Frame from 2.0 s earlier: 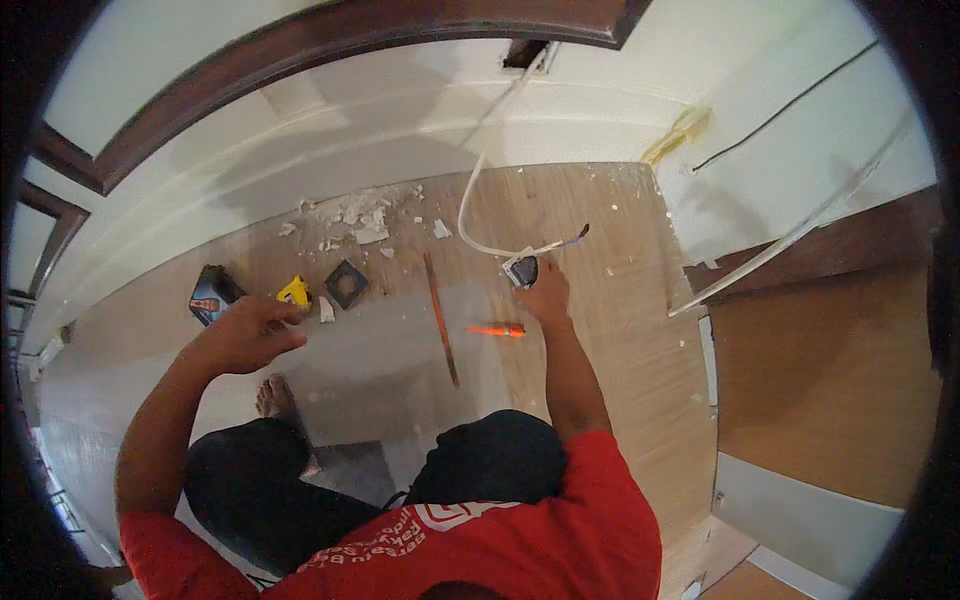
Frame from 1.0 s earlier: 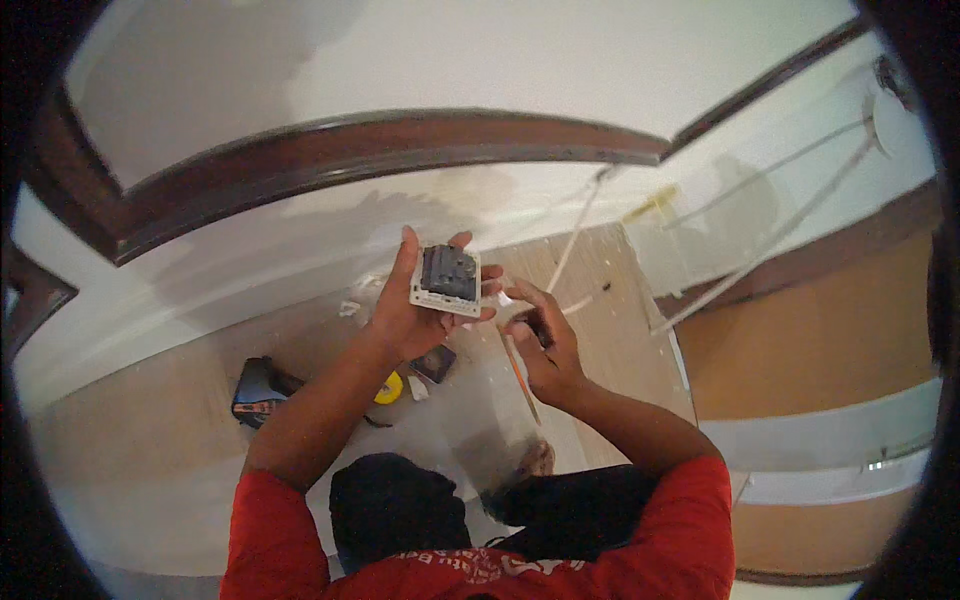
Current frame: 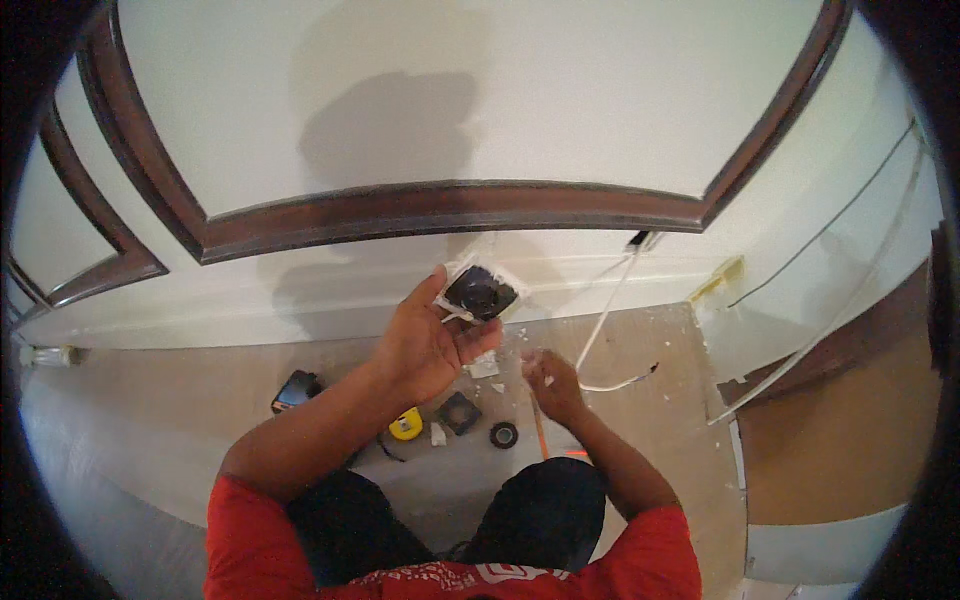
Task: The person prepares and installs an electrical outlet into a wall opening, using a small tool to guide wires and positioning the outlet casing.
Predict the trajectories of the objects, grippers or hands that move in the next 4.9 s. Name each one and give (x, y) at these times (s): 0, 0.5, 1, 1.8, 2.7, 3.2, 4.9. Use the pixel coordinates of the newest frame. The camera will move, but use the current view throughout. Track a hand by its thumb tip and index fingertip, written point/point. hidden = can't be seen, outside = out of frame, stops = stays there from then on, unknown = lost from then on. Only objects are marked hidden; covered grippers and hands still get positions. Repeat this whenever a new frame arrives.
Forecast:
white-framed black electrical outlet: (478, 292) (547, 301) (503, 288) (485, 311) (484, 312) (464, 300) (474, 243)
left hand: (435, 267)/(480, 287) (514, 272)/(532, 299) (470, 300)/(475, 282) (481, 358)/(453, 257) (483, 365)/(453, 256) (450, 314)/(453, 294) (451, 256)/(445, 249)
right hand: (524, 372)/(526, 356) (578, 309)/(576, 296) (525, 303)/(526, 285) (525, 347)/(530, 306) (512, 338)/(521, 285) (481, 325)/(483, 292) (499, 244)/(497, 239)

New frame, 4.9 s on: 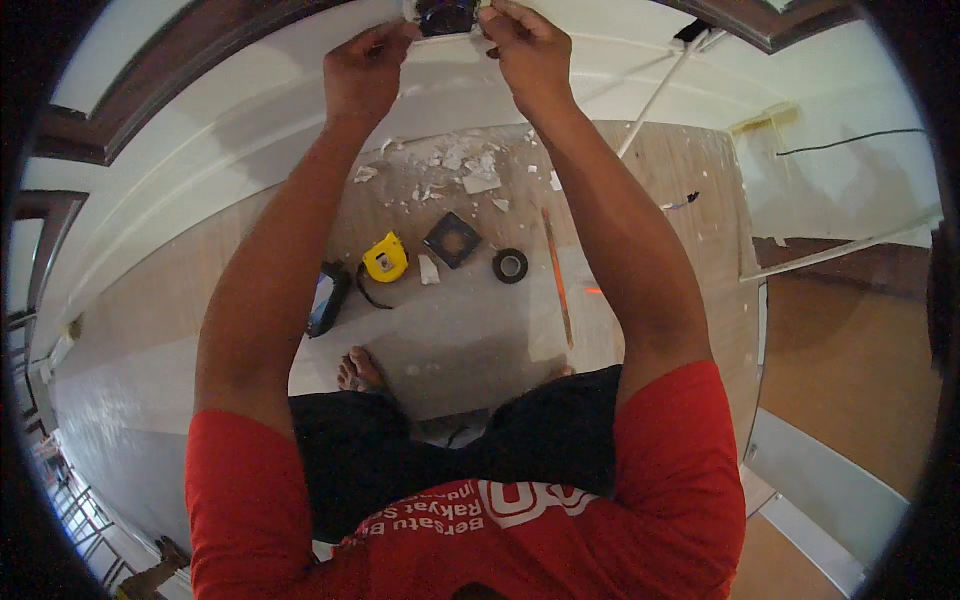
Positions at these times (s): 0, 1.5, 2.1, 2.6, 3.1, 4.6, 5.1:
right hand: (484, 13)/(482, 9) (484, 29)/(486, 20) (487, 32)/(488, 25) (488, 27)/(487, 20) (486, 27)/(487, 22) (484, 6)/(483, 10) (492, 31)/(488, 28)

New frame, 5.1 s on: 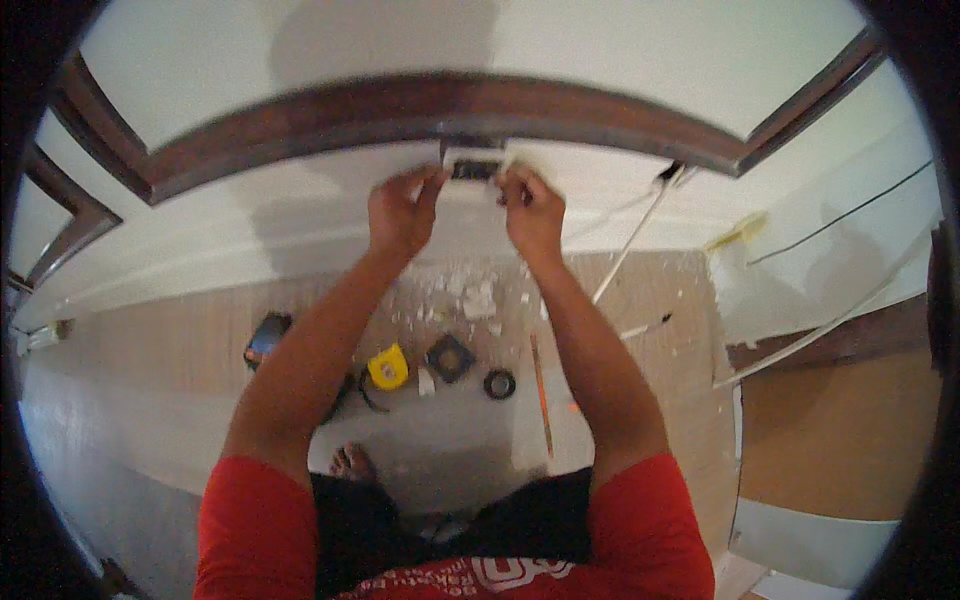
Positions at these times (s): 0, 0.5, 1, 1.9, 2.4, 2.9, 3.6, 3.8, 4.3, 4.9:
small orange screwdriver: (573, 406) (573, 406) (573, 406) (573, 406) (582, 398) (553, 197) (470, 137) (478, 136) stops
right hand: (505, 176)/(502, 173) (501, 177)/(500, 170) (500, 173)/(503, 166) (517, 326)/(525, 324) (587, 404)/(591, 399) (580, 247)/(574, 214) (536, 177)/(511, 147) stops

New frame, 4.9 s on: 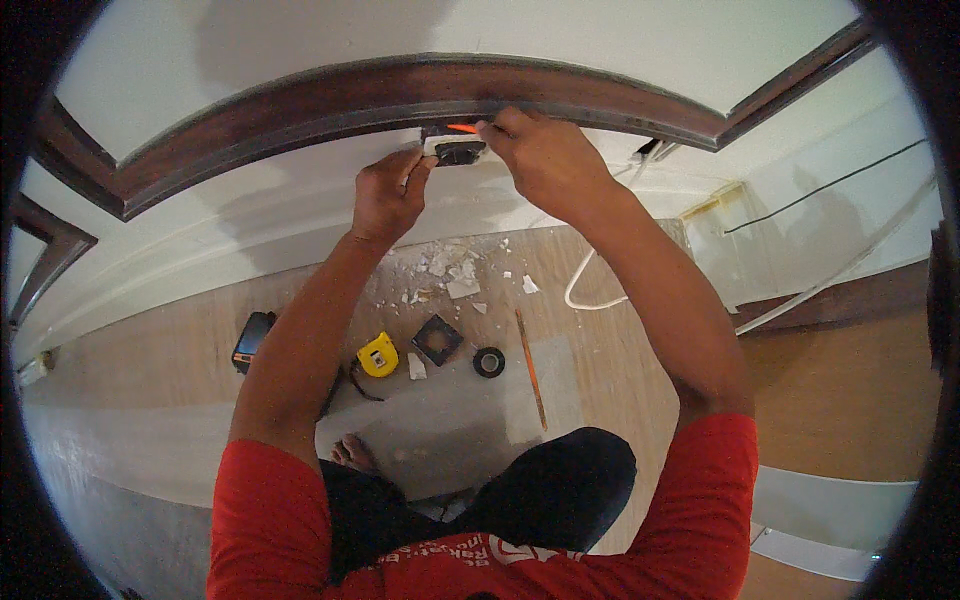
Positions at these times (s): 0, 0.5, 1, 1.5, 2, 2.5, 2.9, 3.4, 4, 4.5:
white-framed black electrical outlet: (456, 150) (455, 150) (456, 148) (454, 150) (476, 211) (421, 305) (400, 306) (392, 308) stops
small orange screwdriver: (466, 129) (474, 130) (479, 129) (490, 131) (575, 236) (515, 396) (503, 396) (501, 407) stops
orange hacksaw blade: (533, 369) (533, 369) (533, 369) (533, 369) (533, 369) (533, 369) (533, 369) (527, 356) (539, 351) (535, 257)
left hand: (428, 160)/(422, 158) (428, 160)/(423, 156) (426, 160)/(420, 156) (431, 162)/(427, 153) (442, 221)/(437, 212) (397, 303)/(387, 309) (377, 306)/(369, 310) (372, 308)/(361, 308) (396, 285)/(377, 278) (484, 218)/(506, 229)
right hand: (515, 153)/(489, 128) (523, 159)/(498, 132) (522, 163)/(496, 131) (541, 163)/(518, 135) (583, 259)/(580, 244) (509, 409)/(510, 399) (497, 412)/(498, 400) (527, 374)/(536, 366) (533, 373)/(534, 363) (542, 271)/(540, 270)

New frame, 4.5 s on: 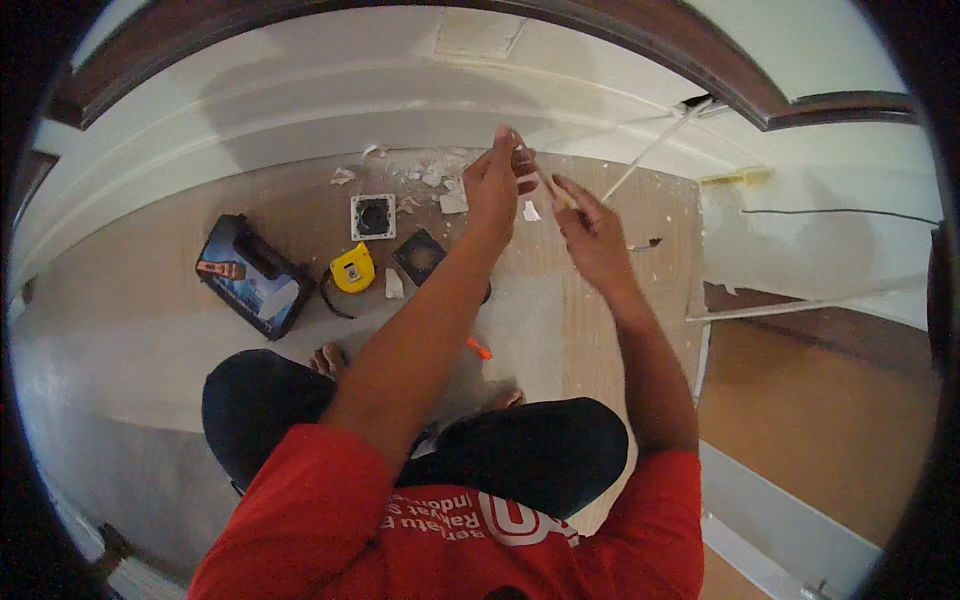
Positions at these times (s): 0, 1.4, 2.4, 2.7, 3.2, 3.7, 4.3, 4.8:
orange hacksaw blade: (555, 187) (514, 43) (526, 41) (574, 81) (648, 162) (638, 164) (644, 182) hidden
left hand: (502, 132)/(523, 148) (493, 23)/(511, 37) (485, 26)/(500, 37) (480, 19)/(492, 39) (502, 24)/(518, 39) (486, 22)/(504, 32) stops
right hand: (557, 205)/(553, 202) (517, 51)/(523, 63) (523, 46)/(527, 48) (511, 41)/(524, 50) (526, 39)/(530, 34) (510, 35)/(520, 38) (513, 37)/(520, 33) (523, 50)/(510, 31)

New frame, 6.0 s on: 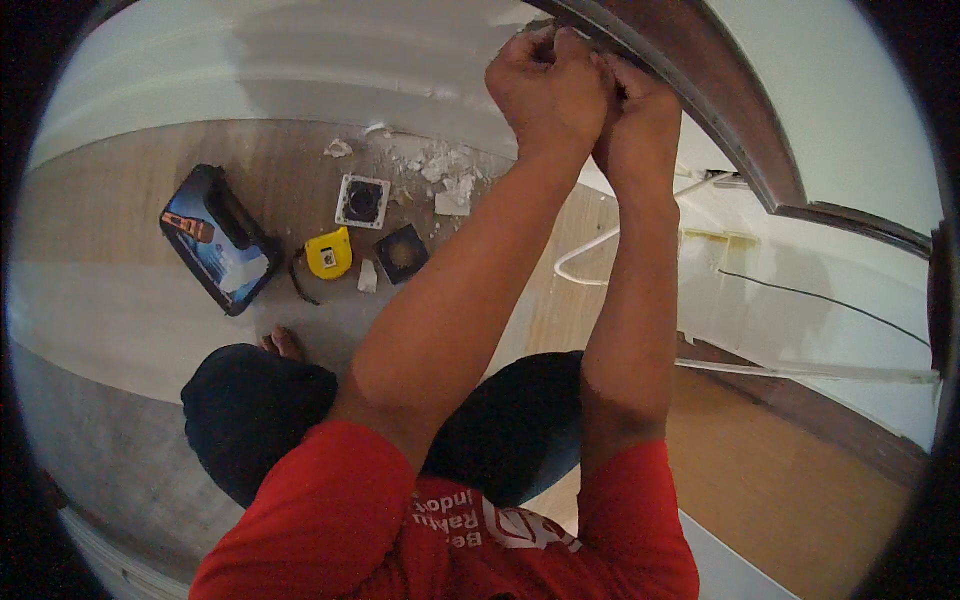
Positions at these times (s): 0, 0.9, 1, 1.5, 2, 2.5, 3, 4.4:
orange hacksaw blade: hidden hidden hidden hidden hidden hidden (561, 222) (490, 194)
left hand: (565, 32)/(576, 45) (578, 45)/(583, 56) (575, 45)/(581, 56) (563, 34)/(569, 47) (568, 32)/(574, 44) (566, 32)/(571, 48) (549, 33)/(551, 61) (538, 77)/(547, 38)
right hand: (590, 78)/(589, 53) (594, 90)/(597, 59) (591, 91)/(593, 60) (588, 79)/(590, 55) (591, 81)/(594, 55) (589, 69)/(580, 79) (565, 63)/(547, 77) (537, 45)/(515, 52)

